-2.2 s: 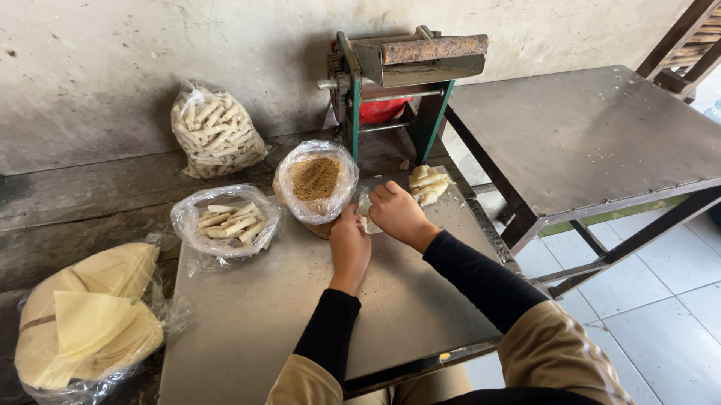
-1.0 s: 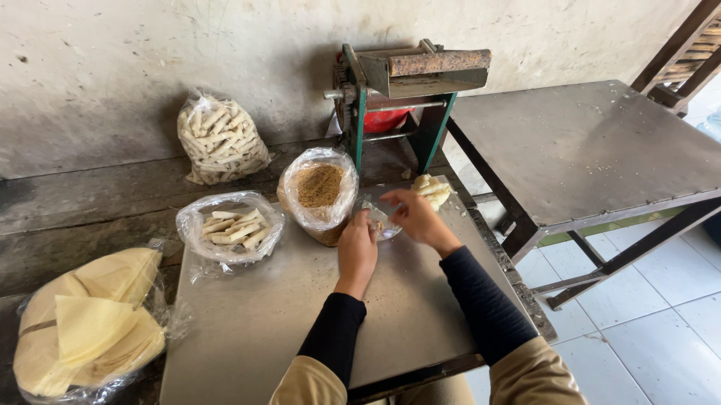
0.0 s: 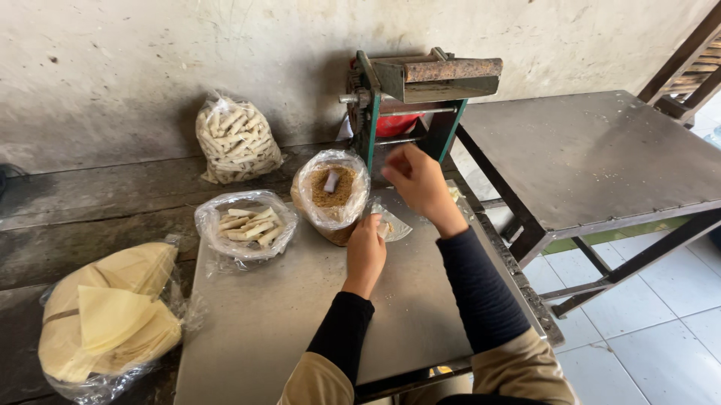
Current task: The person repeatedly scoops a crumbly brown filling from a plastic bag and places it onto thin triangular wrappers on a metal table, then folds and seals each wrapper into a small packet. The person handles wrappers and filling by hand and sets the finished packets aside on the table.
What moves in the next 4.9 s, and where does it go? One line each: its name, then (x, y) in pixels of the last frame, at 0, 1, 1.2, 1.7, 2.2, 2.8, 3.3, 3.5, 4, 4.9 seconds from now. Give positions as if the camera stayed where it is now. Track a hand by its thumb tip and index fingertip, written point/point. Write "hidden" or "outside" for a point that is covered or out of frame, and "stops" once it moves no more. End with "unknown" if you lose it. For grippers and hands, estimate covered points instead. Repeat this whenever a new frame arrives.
thin triangular wrapper with filling: (390, 226) (382, 218) (383, 219) (381, 220) (386, 222) (384, 218) (382, 213) (383, 213) (381, 210) (375, 201)
left hand: (376, 233)/(377, 216) (382, 234)/(384, 234) (381, 231)/(382, 230) (378, 223)/(374, 219) (375, 226)/(374, 224) (373, 218)/(371, 214) (373, 217)/(372, 216) (373, 216)/(373, 212) (376, 220)/(375, 213) (374, 223)/(369, 222)
right hand: (385, 179)/(392, 170) (392, 225)/(391, 215) (392, 227)/(390, 223) (385, 218)/(388, 213) (394, 217)/(391, 216) (384, 215)/(388, 209) (384, 216)/(386, 211) (387, 214)/(383, 209) (387, 210)/(382, 208) (387, 212)/(376, 190)

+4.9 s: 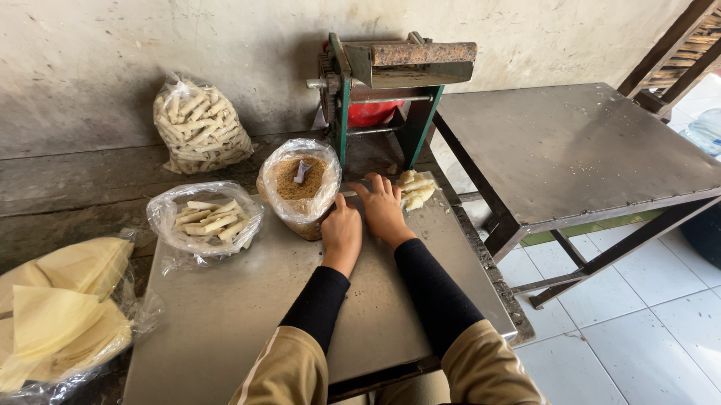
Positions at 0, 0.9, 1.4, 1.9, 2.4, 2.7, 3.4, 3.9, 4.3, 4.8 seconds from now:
thin triangular wrapper with filling: (350, 195) (357, 169) (361, 149) hidden hidden hidden hidden hidden hidden hidden
small stack of triangular wrappers: (48, 316) (48, 316) (48, 316) (48, 316) (48, 316) (38, 304) (258, 268) (348, 277) (345, 262) (347, 262)
left hand: (349, 217)/(345, 216) (192, 276)/(197, 257) outside outside outside (46, 321)/(9, 322) (244, 267)/(249, 245) (314, 245)/(355, 257) (300, 226)/(355, 241) (313, 230)/(353, 243)
right hand: (362, 206)/(351, 183) (350, 193)/(348, 189) (356, 158)/(362, 156) outside outside/(95, 365) (140, 400)/(150, 335) (349, 347)/(345, 307) (383, 296)/(380, 273) (353, 273)/(347, 265) (356, 254)/(352, 254)

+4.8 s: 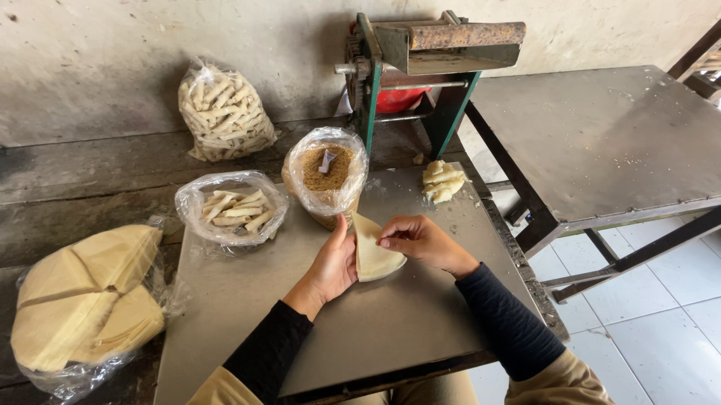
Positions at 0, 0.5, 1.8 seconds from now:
right hand: (384, 243)/(379, 243) (371, 267)/(368, 263) (373, 263)/(370, 260)

